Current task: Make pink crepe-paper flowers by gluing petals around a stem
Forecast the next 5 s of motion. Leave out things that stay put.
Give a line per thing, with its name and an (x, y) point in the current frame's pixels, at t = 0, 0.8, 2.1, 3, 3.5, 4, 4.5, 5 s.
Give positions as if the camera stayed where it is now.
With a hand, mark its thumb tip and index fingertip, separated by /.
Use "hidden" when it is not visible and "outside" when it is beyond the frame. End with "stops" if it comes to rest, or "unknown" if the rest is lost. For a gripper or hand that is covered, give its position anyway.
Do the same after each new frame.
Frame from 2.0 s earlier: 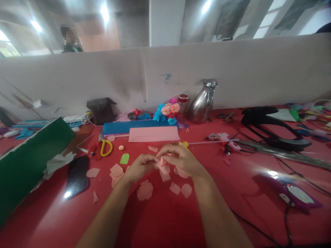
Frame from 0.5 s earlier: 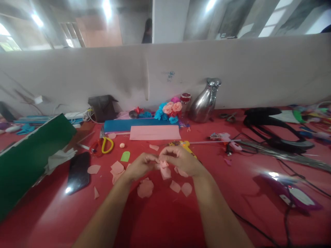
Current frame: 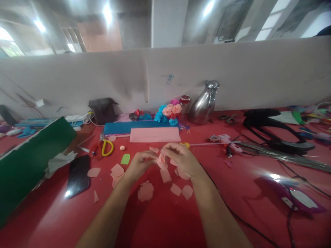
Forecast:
partly made pink crepe-paper flower: (162, 161) (155, 153) (153, 147) (155, 147) (152, 149) (154, 147) (151, 152) (152, 148)
left hand: (159, 160)/(162, 161) (152, 153)/(153, 152) (150, 150)/(149, 149) (147, 151)/(150, 149) (148, 148)/(149, 153) (149, 151)/(150, 152) (145, 147)/(146, 152) (149, 149)/(149, 153)
right hand: (162, 149)/(163, 157) (166, 146)/(167, 149) (156, 153)/(158, 146) (153, 150)/(151, 145) (151, 152)/(149, 149) (154, 150)/(151, 146) (150, 154)/(149, 154) (152, 151)/(151, 148)

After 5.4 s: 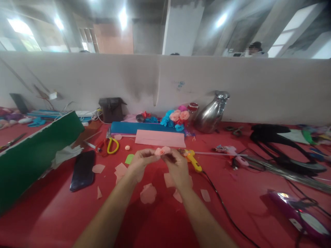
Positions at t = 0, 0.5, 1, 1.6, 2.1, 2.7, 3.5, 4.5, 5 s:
left hand: (160, 157)/(159, 156) (161, 156)/(159, 157) (156, 155)/(157, 156) (153, 147)/(157, 152) (154, 153)/(156, 147) (159, 156)/(161, 153) (159, 153)/(161, 149) (156, 153)/(157, 152) (154, 152)/(157, 154)
right hand: (161, 154)/(161, 153) (162, 153)/(161, 151) (162, 154)/(161, 153) (159, 157)/(156, 156) (157, 158)/(156, 154) (159, 156)/(157, 152) (164, 152)/(161, 152) (169, 151)/(168, 156) (165, 153)/(164, 157)

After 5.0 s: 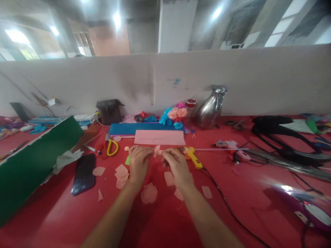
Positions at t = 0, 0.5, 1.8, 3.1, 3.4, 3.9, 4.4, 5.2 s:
left hand: (152, 151)/(155, 153) (151, 152)/(153, 152) (156, 154)/(157, 151) stops

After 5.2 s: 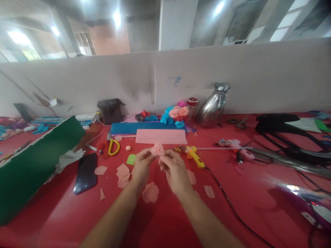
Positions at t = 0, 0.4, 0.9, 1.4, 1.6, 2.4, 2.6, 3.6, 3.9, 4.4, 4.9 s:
partly made pink crepe-paper flower: (158, 150) (159, 151) (160, 152) (160, 154) (160, 154) (163, 157) (163, 157) (165, 161) (162, 158) stops
left hand: (159, 153)/(158, 151) (160, 154)/(160, 153) (161, 154)/(161, 156) (162, 156)/(162, 155) (162, 155)/(163, 155) (163, 158)/(167, 156) (162, 157)/(166, 157) (163, 160)/(169, 161) (160, 157)/(168, 159) (161, 158)/(168, 157) (161, 161)/(164, 160)
right hand: (160, 155)/(162, 157) (165, 152)/(165, 158) (164, 152)/(163, 157) (168, 149)/(167, 155) (168, 149)/(167, 155) (168, 150)/(167, 156) (168, 151)/(168, 156) (166, 152)/(168, 160) (167, 151)/(168, 158) (166, 152)/(165, 156) (166, 154)/(164, 157)

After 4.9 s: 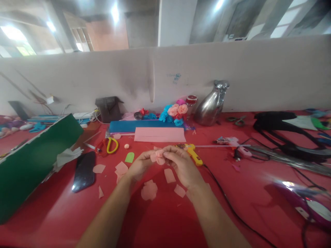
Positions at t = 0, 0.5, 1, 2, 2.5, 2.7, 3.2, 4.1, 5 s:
partly made pink crepe-paper flower: (158, 156) (160, 151) (158, 156) (159, 157) (157, 157) (157, 157) (157, 157) (162, 150) (160, 152)
left hand: (159, 159)/(163, 158) (150, 145)/(152, 145) (156, 152)/(157, 152) (156, 152)/(157, 154) (154, 150)/(155, 153) (155, 150)/(155, 154) (154, 150)/(155, 153) (164, 155)/(164, 153) (160, 154)/(162, 154)
right hand: (164, 152)/(162, 155) (165, 147)/(163, 151) (159, 152)/(157, 154) (160, 152)/(159, 156) (159, 152)/(158, 155) (159, 152)/(159, 156) (160, 151)/(162, 157) (166, 146)/(164, 149) (166, 147)/(164, 155)

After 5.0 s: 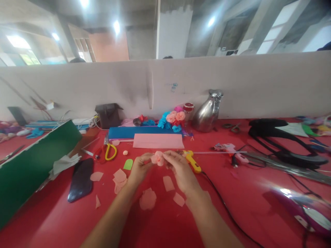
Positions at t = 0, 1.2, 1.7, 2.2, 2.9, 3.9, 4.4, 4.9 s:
partly made pink crepe-paper flower: (158, 159) (162, 164) (159, 159) (155, 156) (155, 155) (156, 158) (146, 152) (127, 141)
left hand: (159, 161)/(161, 161) (160, 163)/(163, 165) (158, 160)/(162, 162) (154, 158)/(157, 156) (153, 158)/(156, 156) (156, 159)/(157, 158) (150, 154)/(150, 154) (133, 144)/(133, 147)
right hand: (164, 154)/(163, 162) (162, 155)/(162, 162) (167, 151)/(163, 158) (166, 151)/(162, 158) (160, 155)/(161, 161) (162, 156)/(161, 159) (168, 152)/(167, 154) (175, 150)/(174, 151)

